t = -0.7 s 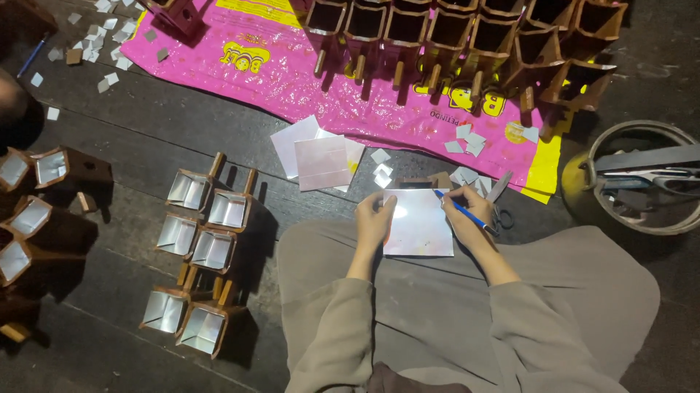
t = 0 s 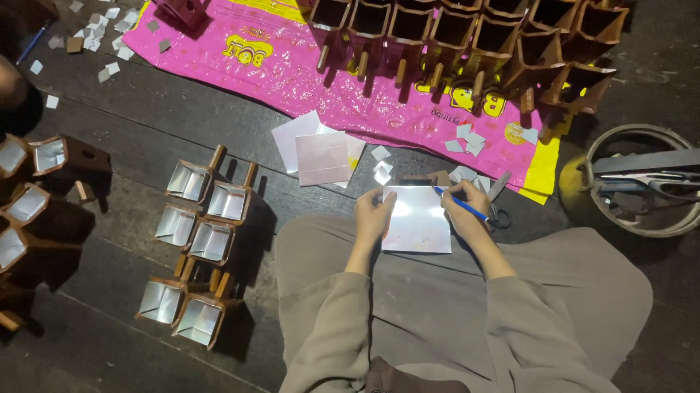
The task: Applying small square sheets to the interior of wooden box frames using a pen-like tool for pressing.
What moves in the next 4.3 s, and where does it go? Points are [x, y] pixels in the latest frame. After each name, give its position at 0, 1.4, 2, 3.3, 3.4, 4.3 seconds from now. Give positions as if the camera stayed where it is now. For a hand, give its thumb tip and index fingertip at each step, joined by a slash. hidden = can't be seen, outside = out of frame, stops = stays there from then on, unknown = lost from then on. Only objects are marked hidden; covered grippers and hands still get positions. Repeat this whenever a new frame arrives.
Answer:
shiny square sheet: [417, 219] [418, 223] [420, 220] [392, 180] [387, 177] [374, 163]
blue pen: [462, 205] [436, 203] [490, 197] [456, 191] stops
black-handled scissors: [494, 201] [494, 201] [494, 201] [494, 201] [491, 202] [479, 202]
left hand: [394, 196]/[389, 194] [397, 196]/[391, 193] [398, 194]/[390, 197] [362, 178]/[362, 177] [364, 168]/[347, 175] [368, 178]/[370, 179]
right hand: [448, 194]/[449, 194] [416, 195]/[417, 193] [474, 168]/[462, 179] [454, 210]/[487, 192] [457, 214]/[488, 200] [464, 214]/[479, 215]

